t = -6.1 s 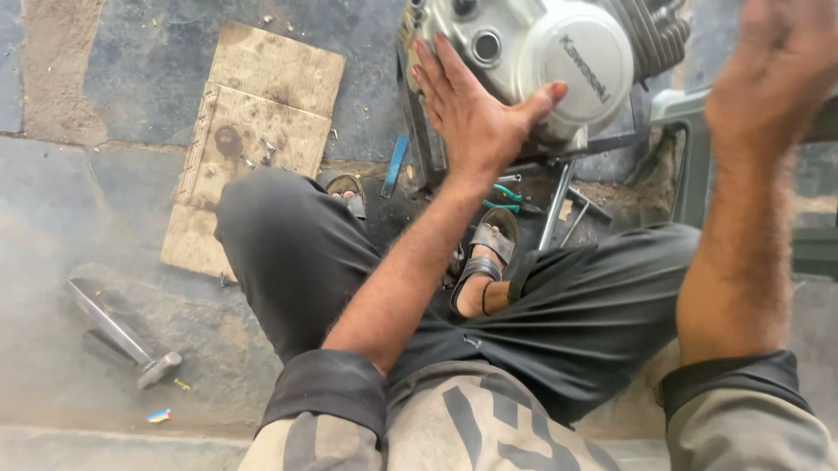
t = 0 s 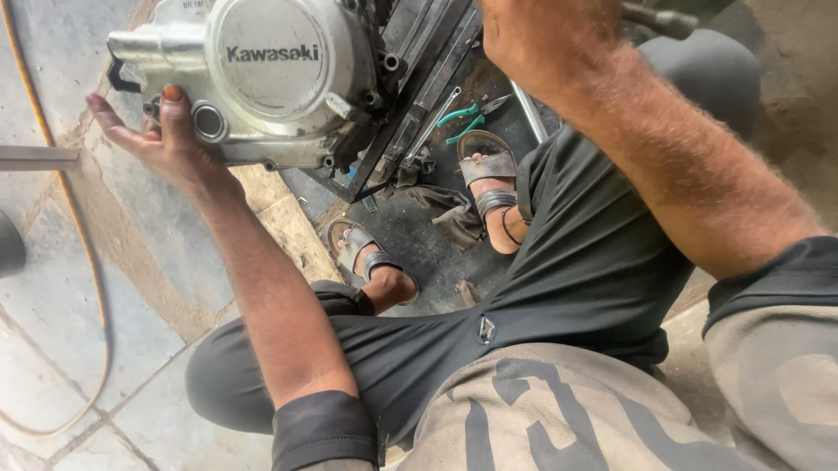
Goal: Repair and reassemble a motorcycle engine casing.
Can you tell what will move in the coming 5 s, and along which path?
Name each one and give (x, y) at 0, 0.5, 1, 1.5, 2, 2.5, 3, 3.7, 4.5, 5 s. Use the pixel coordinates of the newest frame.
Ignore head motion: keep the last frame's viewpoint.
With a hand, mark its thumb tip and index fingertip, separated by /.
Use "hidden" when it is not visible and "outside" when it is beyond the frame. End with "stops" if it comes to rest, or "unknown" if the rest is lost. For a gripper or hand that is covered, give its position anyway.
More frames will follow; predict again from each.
T-handle socket wrench: (626, 12) (535, 5) outside outside (324, 25) (277, 53) (274, 54) (273, 67) (262, 47) (255, 39)
silver Kawasaki engine casing: (255, 72) (295, 91) (310, 79) (302, 81) (297, 76) (296, 75) (299, 70) (298, 69) (292, 73) (304, 68)
left hand: (171, 97)/(86, 103) (190, 98)/(122, 97) (208, 90)/(137, 95) (201, 97)/(132, 100) (200, 96)/(147, 100) (149, 125)/(139, 92) (173, 109)/(150, 102) (170, 110)/(152, 102) (160, 111)/(164, 96) (172, 108)/(192, 108)
right hand: outside/(501, 12) outside outside outside (320, 31)/(274, 5) (300, 65)/(244, 42) (297, 59)/(247, 39) (292, 77)/(253, 53) (279, 44)/(227, 27) (271, 45)/(218, 31)

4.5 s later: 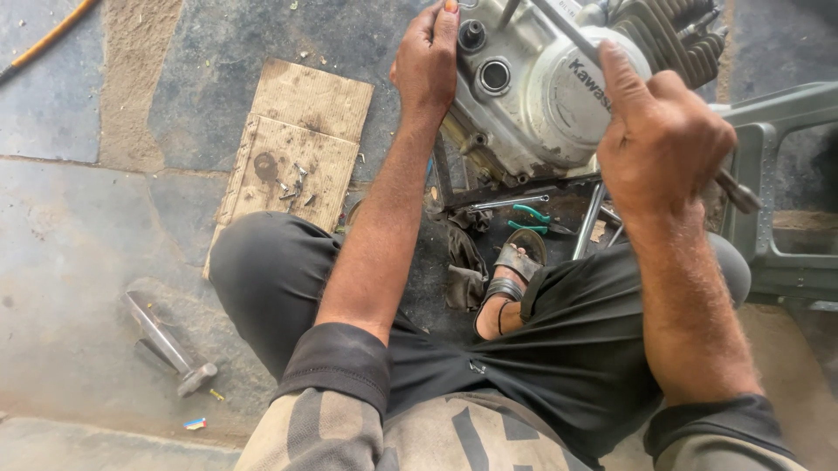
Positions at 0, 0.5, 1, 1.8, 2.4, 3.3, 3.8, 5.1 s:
T-handle socket wrench: (613, 72) (637, 70) (615, 76) (593, 43) (589, 28) (670, 58) (662, 58) (647, 100)
left hand: (450, 7)/outside (454, 13)/(448, 23) (448, 24)/(442, 36) (431, 21)/(443, 33) (425, 16)/(441, 27) (424, 10)/(437, 15) (427, 14)/(437, 39) (439, 2)/(447, 29)
right hand: (618, 81)/(622, 41) (630, 81)/(635, 43) (612, 79)/(615, 42) (584, 45)/outside (579, 17)/outside (664, 79)/(680, 40) (662, 64)/(672, 30) (644, 90)/(635, 66)

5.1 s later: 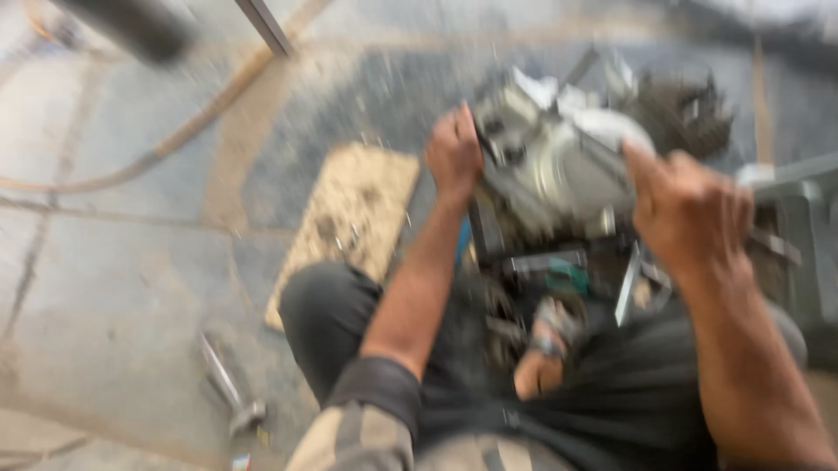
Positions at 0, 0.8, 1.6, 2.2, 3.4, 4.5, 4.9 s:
T-handle socket wrench: (642, 177) (606, 131) (603, 137) (602, 162) (684, 135) (706, 219) (721, 217)
silver Kawasaki engine casing: (557, 160) (558, 167) (556, 168) (556, 171) (552, 166) (564, 183) (564, 179)
left hand: (462, 108)/(469, 126) (458, 116)/(464, 122) (456, 114)/(465, 122) (454, 117)/(464, 126) (451, 111)/(467, 140) (456, 127)/(463, 148) (455, 131)/(463, 144)
right hand: (637, 169)/(627, 150) (604, 137)/(591, 112) (605, 140)/(592, 113) (621, 171)/(611, 142) (666, 121)/(663, 92) (720, 239)/(732, 201) (732, 244)/(741, 211)

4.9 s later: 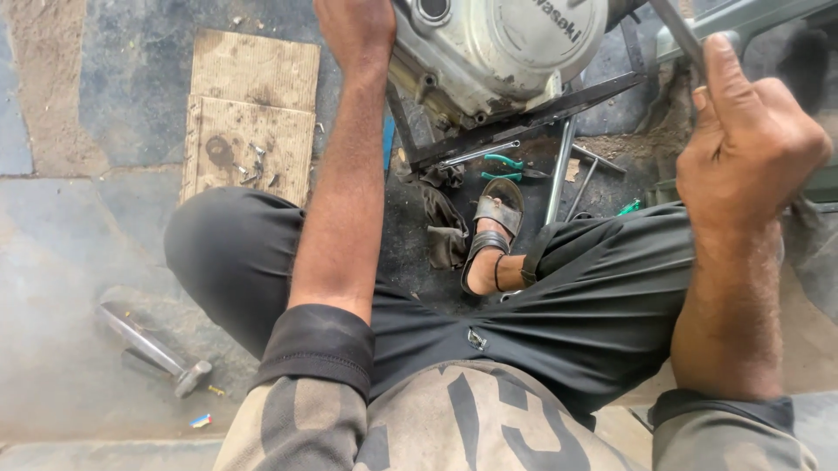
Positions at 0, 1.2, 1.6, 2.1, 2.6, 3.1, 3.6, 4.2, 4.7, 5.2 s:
T-handle socket wrench: (700, 59) (727, 80) (744, 32) outside outside (712, 47) outside outside outside (729, 62)
silver Kawasaki engine casing: (504, 39) (501, 29) (498, 21) (502, 16) (509, 15) (495, 11) (493, 13) (507, 11) outside outside
left hand: outside/(374, 0) outside outside outside outside outside outside outside outside outside
right hand: (707, 94)/(728, 47) (712, 117)/(735, 78) (731, 79)/(771, 15) outside (739, 9)/outside (722, 67)/(743, 22) outside outside outside (714, 135)/(726, 127)

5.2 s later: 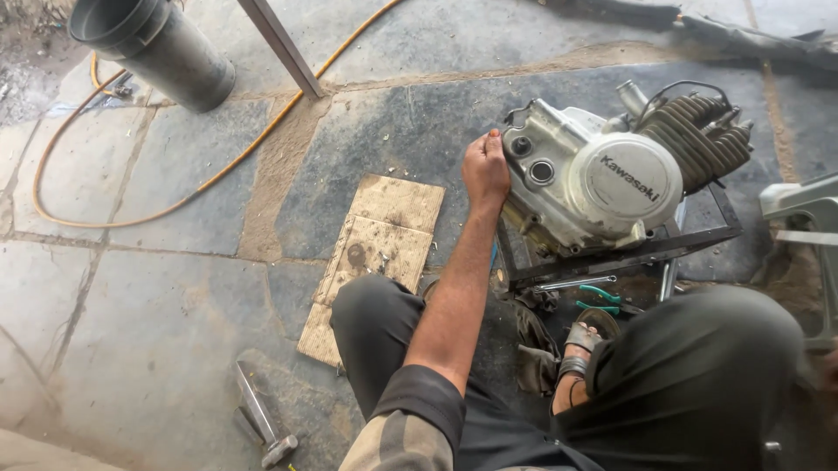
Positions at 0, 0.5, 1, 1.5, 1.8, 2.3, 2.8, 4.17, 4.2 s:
silver Kawasaki engine casing: (593, 178) (587, 185) (565, 191) (580, 191) (592, 184) (599, 190) (599, 188) (589, 186) (590, 186)
left hand: (493, 132)/(502, 137) (487, 139)/(491, 142) (484, 136)/(483, 147) (496, 106)/(500, 126) (509, 122)/(510, 150) (498, 133)/(500, 163) (502, 137)/(511, 142) (498, 143)/(505, 155) (498, 143)/(505, 155)
right hand: (816, 301)/(830, 296) (735, 417)/(734, 421) (724, 415)/(716, 428) (600, 260)/(673, 176) (592, 252)/(689, 191) (629, 231)/(674, 192) (637, 233)/(678, 191) (630, 232)/(671, 187) (627, 233)/(669, 188)

